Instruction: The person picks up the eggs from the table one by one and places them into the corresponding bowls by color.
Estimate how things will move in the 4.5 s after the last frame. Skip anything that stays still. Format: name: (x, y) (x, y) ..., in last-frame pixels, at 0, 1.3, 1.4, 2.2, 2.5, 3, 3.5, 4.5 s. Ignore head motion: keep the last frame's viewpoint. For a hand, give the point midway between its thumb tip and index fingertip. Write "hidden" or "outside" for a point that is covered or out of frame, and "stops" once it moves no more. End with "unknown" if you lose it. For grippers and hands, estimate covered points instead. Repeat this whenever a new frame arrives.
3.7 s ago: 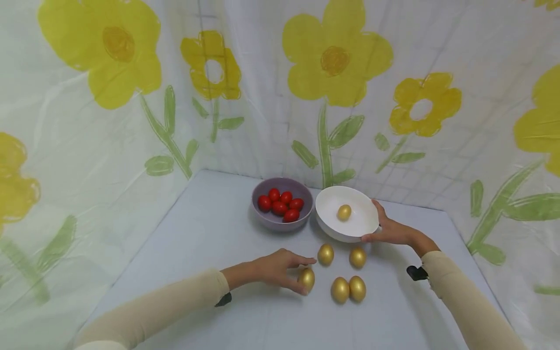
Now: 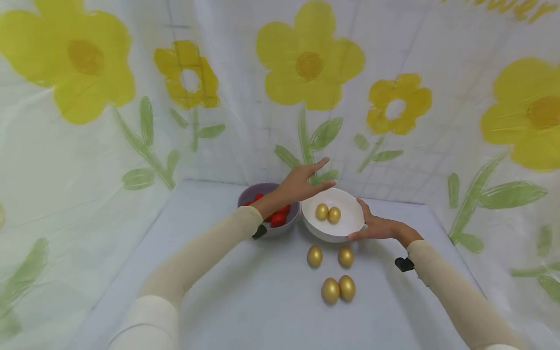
golden egg: (314, 256) (315, 255) (315, 255) (338, 196) (325, 199) hidden hidden (317, 211)
left hand: (330, 173) (316, 258) (316, 258) (338, 199) (323, 201) (318, 204) (317, 208) (336, 188)

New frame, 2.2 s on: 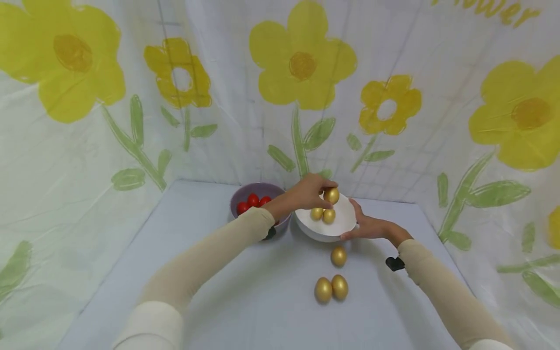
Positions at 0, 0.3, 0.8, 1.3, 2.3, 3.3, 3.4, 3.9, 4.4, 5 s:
golden egg: (332, 195) (319, 198) hidden hidden (311, 209) stops
golden egg: (324, 290) (324, 290) (324, 290) (324, 290) (324, 290) (323, 289) (322, 289) (325, 285) (321, 214) (312, 213)
left hand: (331, 198) (317, 201) (311, 204) (311, 207) (329, 188) (326, 289) (326, 292) (327, 284) (322, 217) (305, 214)

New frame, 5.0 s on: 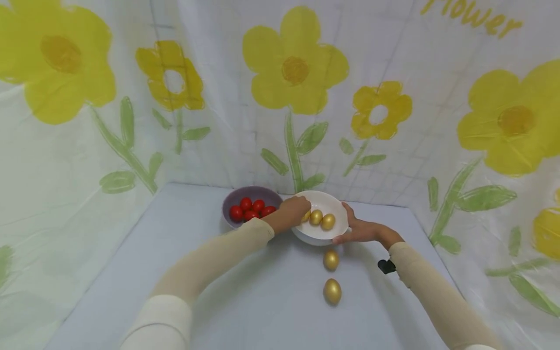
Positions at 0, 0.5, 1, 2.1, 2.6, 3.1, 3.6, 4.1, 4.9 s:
golden egg: (333, 291) (333, 291) (333, 291) (333, 291) (333, 291) (331, 290) (332, 290) (337, 262) (318, 227)
left hand: (298, 217) (301, 215) (300, 216) (343, 204) (341, 265) (332, 290) (332, 291) (336, 266) (312, 228)

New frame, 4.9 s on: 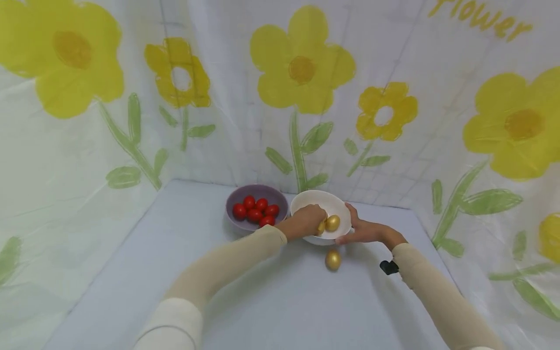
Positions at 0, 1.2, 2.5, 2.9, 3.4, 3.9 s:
golden egg: (333, 260) (333, 260) (333, 260) (333, 259) (336, 264) (330, 221)
left hand: (315, 228) (331, 221) (333, 261) (333, 261) (334, 267) (328, 224)

